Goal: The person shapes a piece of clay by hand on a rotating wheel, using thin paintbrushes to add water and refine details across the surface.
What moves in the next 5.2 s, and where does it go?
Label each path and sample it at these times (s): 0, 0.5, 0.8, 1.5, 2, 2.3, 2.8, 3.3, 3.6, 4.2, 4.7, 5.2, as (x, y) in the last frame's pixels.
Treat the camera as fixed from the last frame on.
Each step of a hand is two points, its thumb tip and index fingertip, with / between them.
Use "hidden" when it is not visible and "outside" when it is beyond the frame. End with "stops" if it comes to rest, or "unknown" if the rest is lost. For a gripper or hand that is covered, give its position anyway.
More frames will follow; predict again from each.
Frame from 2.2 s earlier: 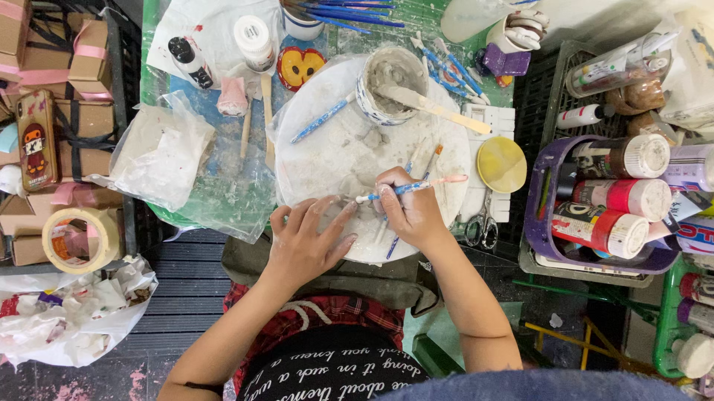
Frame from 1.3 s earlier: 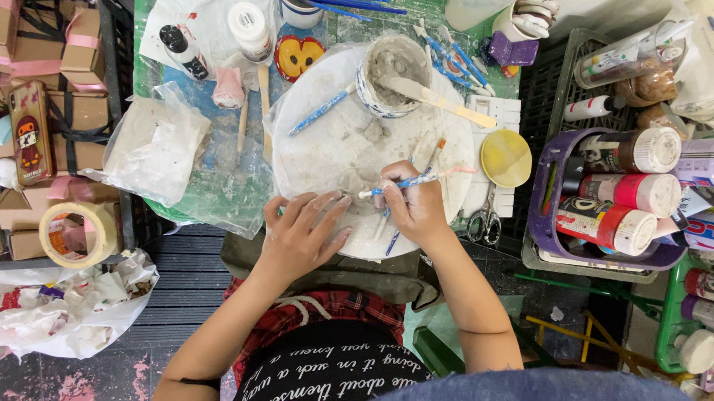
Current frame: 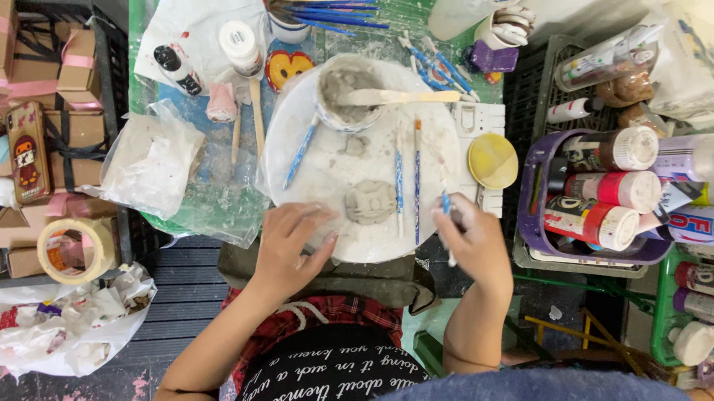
grey sculpted clay piece: (369, 202) (381, 200) (372, 204) (372, 204) (372, 204) (372, 204) (372, 204) (372, 204) (350, 199) (340, 179) stops
blue sculpting tool with pink tip: (446, 212) (457, 176) (421, 140) (389, 219) stops
blue sculpting tool with white blade: (399, 183) (399, 183) (399, 183) (446, 223) (423, 239) (422, 246) (440, 242) (446, 205) (430, 169) (401, 136) (396, 133) (394, 129)
left hand: (332, 235)/(332, 215) (343, 229)/(357, 217) (339, 221)/(349, 208) (328, 210)/(333, 194) (359, 239)/(357, 209) (355, 224)/(362, 213) (299, 171)/(297, 170) (344, 216)/(339, 197) (307, 191)/(308, 177) (317, 204)/(313, 174) (326, 203)/(324, 182) (326, 203)/(326, 180)
right hand: (438, 215)/(436, 212) (446, 187)/(459, 161) (421, 157)/(437, 133) (460, 195)/(454, 191) (428, 237)/(414, 238) (418, 244)/(407, 247) (418, 227)/(416, 219) (422, 198)/(416, 193) (396, 188)/(398, 182) (380, 144)/(377, 144) (371, 146)/(368, 146) (371, 143)/(366, 143)

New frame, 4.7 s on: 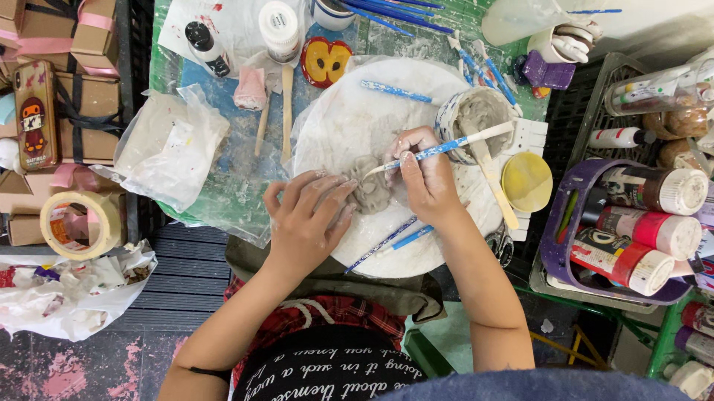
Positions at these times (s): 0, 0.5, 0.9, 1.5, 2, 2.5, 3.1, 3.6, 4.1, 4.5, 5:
blue sculpting tool with white blade: (440, 148) (438, 144) (438, 143) (429, 134) (424, 130) (435, 127) (431, 156) (439, 174) (441, 174) (442, 172) (442, 167)
right hand: (404, 154)/(401, 153) (404, 151)/(399, 149) (404, 149)/(400, 147) (397, 143)/(394, 145) (393, 142)/(387, 145) (406, 134)/(400, 135) (394, 165)/(401, 161) (401, 179)/(404, 173) (402, 175)/(405, 172) (403, 171)/(407, 168) (407, 169)/(409, 166)

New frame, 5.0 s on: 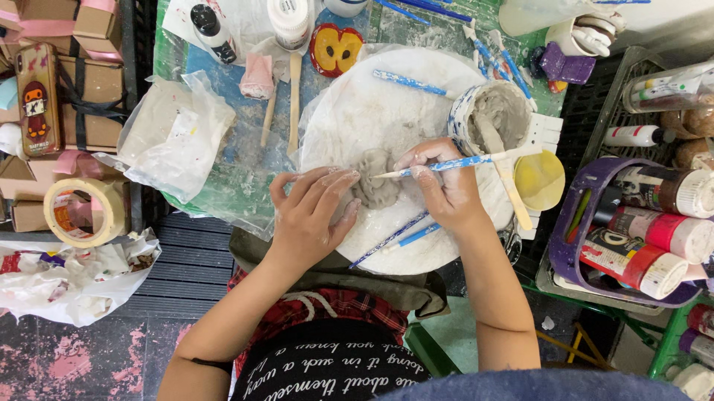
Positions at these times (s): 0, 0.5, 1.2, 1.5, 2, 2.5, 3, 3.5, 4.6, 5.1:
grey sculpted clay piece: (377, 179) (377, 179) (377, 179) (377, 179) (377, 179) (377, 179) (377, 179) (385, 195) stops
blue sculpting tool with white blade: (455, 164) (451, 168) (475, 200) (525, 251) (509, 227) (440, 180) (430, 196) stops
thin dark blue paintbrush: (399, 231) (399, 231) (399, 231) (399, 231) (399, 231) (399, 231) (399, 231) (463, 208) (671, 99) (685, 107)
left hand: (353, 201)/(354, 177) (353, 200)/(353, 176) (355, 205)/(353, 175) (355, 203)/(353, 180) (340, 215)/(330, 187) (344, 228)/(347, 209) (358, 228)/(361, 208) (386, 230)/(389, 199) (400, 240)/(396, 186) (389, 235)/(388, 184)
right hand: (418, 165)/(419, 162) (413, 169)/(416, 163) (429, 184)/(435, 182) (486, 231)/(491, 226) (490, 230)/(481, 245) (436, 204)/(448, 196) (450, 231)/(469, 230) (474, 236)/(483, 230) (670, 107)/(666, 104) (706, 162)/(686, 135)

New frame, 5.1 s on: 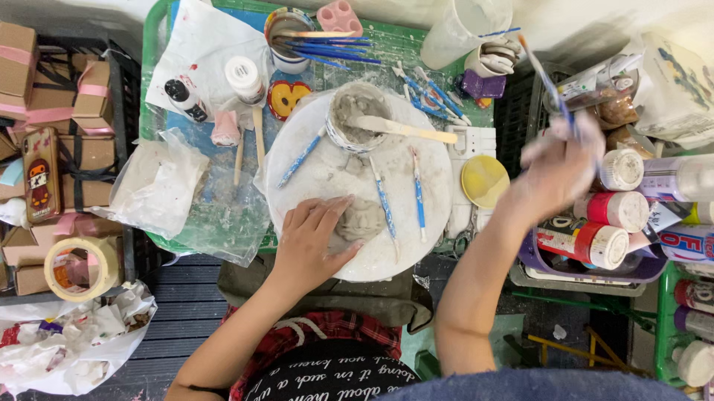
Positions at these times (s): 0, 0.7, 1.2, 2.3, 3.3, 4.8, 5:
thin dark blue paintbrush: (560, 102) (431, 263) (437, 260) (444, 258) (410, 246) (412, 211) (411, 212)
right hand: (599, 144)/(581, 126) (427, 260)/(432, 257) (435, 256)/(438, 252) (441, 256)/(443, 251) (398, 237)/(393, 235) (369, 238)/(392, 228) (368, 237)/(388, 233)

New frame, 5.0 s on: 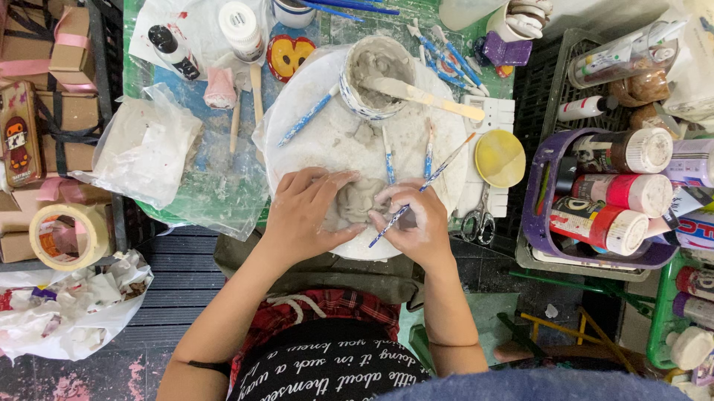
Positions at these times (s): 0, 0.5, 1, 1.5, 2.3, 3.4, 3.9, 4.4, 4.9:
blue sculpting tool with pink tip: (428, 160) (428, 160) (428, 160) (428, 160) (428, 160) (463, 218) (430, 209) (440, 209) (441, 213)
thin dark blue paintbrush: (422, 189) (422, 192) (421, 195) (438, 196) (420, 175) (412, 178) stops
left hand: (360, 227)/(353, 175) (361, 226)/(354, 175) (359, 224)/(358, 206) (359, 224)/(355, 199) (357, 228)/(350, 178) (360, 223)/(353, 167) stops
right hand: (373, 214)/(395, 211) (380, 213)/(402, 207) (376, 215)/(402, 213) (392, 213)/(414, 209) (434, 198)/(419, 191) (499, 214)/(476, 208) (440, 210)/(439, 201) (456, 211)/(451, 201) (441, 184)/(454, 163)

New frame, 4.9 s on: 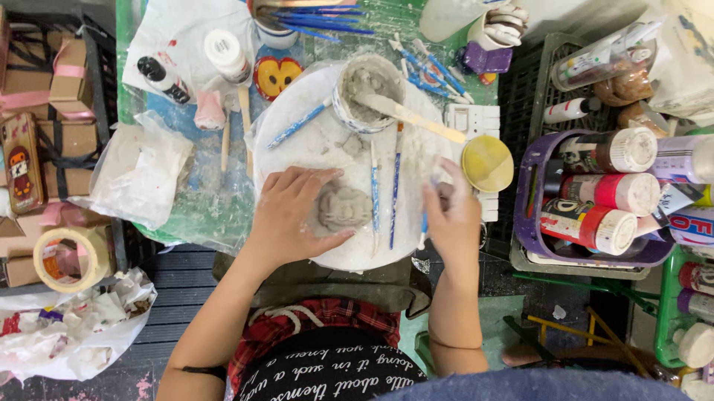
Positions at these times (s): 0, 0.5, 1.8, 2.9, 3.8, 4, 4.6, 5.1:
blue sculpting tool with pink tip: (426, 217) (409, 185) stops
blue sculpting tool with scalloped tip: hidden (425, 78) (426, 69) (530, 39) (428, 231) stops
left hand: (347, 228)/(334, 172) (345, 183)/(341, 171) (350, 165)/(350, 143) (336, 190)/(334, 168) (352, 230)/(345, 187) stops
right hand: (427, 189)/(439, 168) (464, 108)/(477, 87) (426, 69)/(425, 60) (545, 45)/(556, 41) (400, 220)/(398, 218) stops

